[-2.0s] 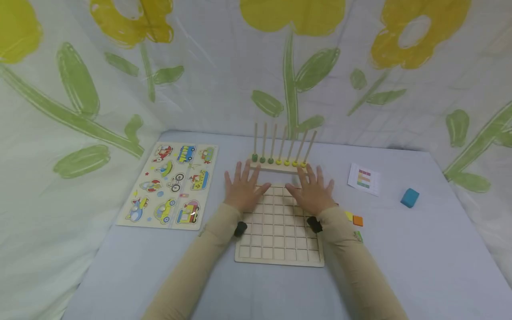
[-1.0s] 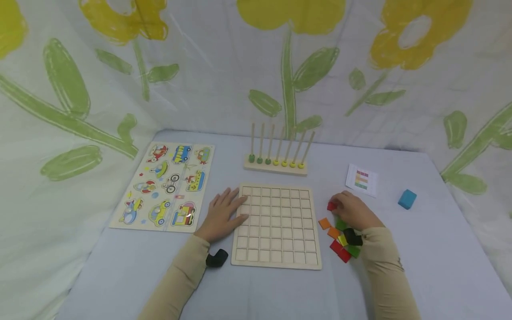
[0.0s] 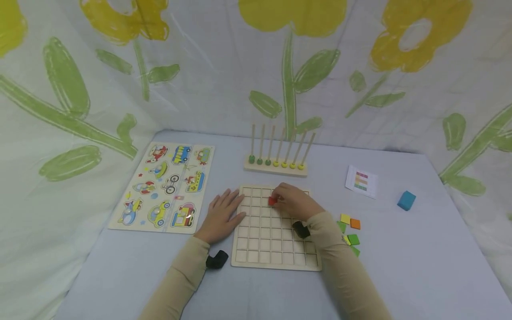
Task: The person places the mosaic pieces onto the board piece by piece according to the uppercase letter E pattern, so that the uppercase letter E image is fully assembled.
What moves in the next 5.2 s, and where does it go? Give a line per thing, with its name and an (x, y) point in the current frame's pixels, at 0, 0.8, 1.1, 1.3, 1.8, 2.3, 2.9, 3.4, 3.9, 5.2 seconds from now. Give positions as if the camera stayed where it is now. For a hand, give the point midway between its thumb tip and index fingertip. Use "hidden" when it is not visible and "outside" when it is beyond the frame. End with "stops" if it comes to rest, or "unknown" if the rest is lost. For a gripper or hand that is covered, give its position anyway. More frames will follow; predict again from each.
orange square tile: (355, 224) (355, 224) (355, 224) (355, 224) (355, 224) (355, 224) (355, 222) (342, 211) (303, 198) (275, 203)
right hand: (270, 203) (262, 203) (262, 203) (262, 203) (314, 200) (349, 224) (354, 224) (341, 216) (301, 202) (272, 204)

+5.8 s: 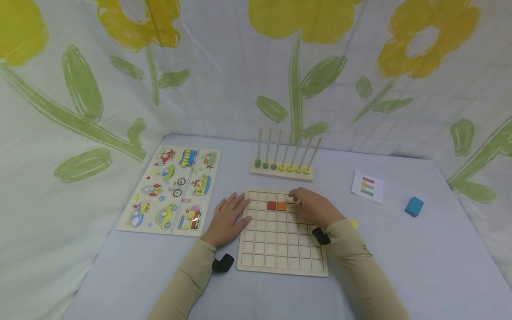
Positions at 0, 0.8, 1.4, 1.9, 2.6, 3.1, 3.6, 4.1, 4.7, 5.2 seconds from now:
green square tile: (347, 232) (347, 232) (346, 223) (341, 222) (301, 208) (292, 207) stops
right hand: (288, 202) (341, 227) (339, 227) (334, 226) (295, 210) (287, 208) (286, 209) (313, 211) (345, 224) (347, 222)

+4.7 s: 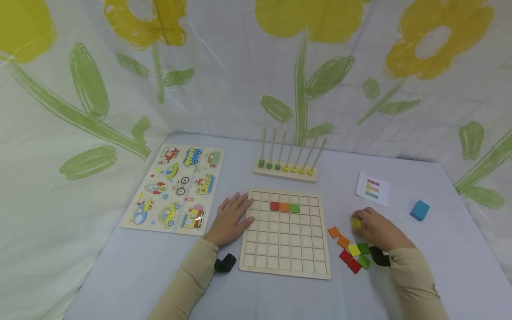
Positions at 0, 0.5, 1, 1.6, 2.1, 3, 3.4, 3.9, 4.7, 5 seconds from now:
yellow square tile: (356, 223) (356, 222) (342, 213) (287, 212) (276, 215) stops
right hand: (349, 226) (351, 225) (340, 215) (285, 216) (273, 216) (272, 218) (299, 220) (343, 237) (359, 246) (358, 245)

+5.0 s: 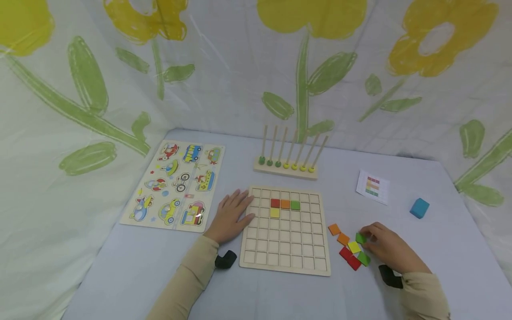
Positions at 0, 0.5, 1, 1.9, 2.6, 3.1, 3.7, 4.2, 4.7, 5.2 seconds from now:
green square tile: (361, 238) (337, 224) (294, 220) (274, 223) stops
orange square tile: (334, 229) (334, 229) (334, 229) (334, 229) (334, 229) (334, 229) (335, 225) (313, 221) (290, 224) (284, 224)
right hand: (358, 243) (334, 229) (292, 225) (273, 227) (279, 224) (329, 228) (330, 229) (311, 226) (288, 228) (283, 227)

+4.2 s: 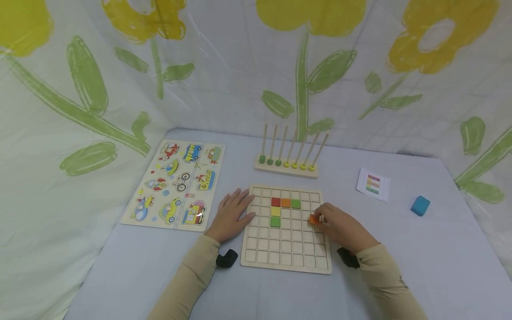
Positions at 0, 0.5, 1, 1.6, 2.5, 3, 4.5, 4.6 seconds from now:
orange square tile: (314, 220) (291, 222) (285, 223) stops
orange square tile: (344, 237) (344, 237) (344, 237) (344, 237) (344, 237) (341, 233) (297, 224) (296, 224)
right hand: (312, 224) (289, 227) (284, 226) (286, 226) (346, 245) (340, 237) (294, 226) (292, 226)

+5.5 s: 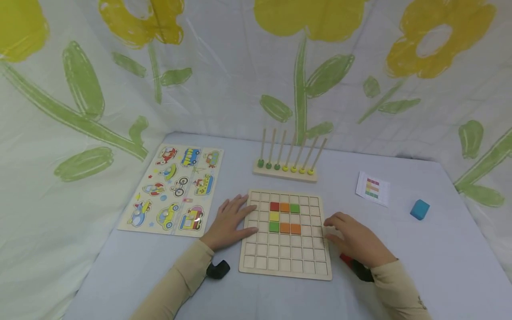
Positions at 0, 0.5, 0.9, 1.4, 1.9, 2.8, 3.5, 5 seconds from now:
green square tile: (366, 261) (366, 261) (364, 259) (362, 254) (367, 254) (288, 237) (273, 238) (274, 238)
right hand: (322, 234) (359, 258) (358, 261) (356, 259) (364, 257) (285, 242) (271, 242) (348, 251)

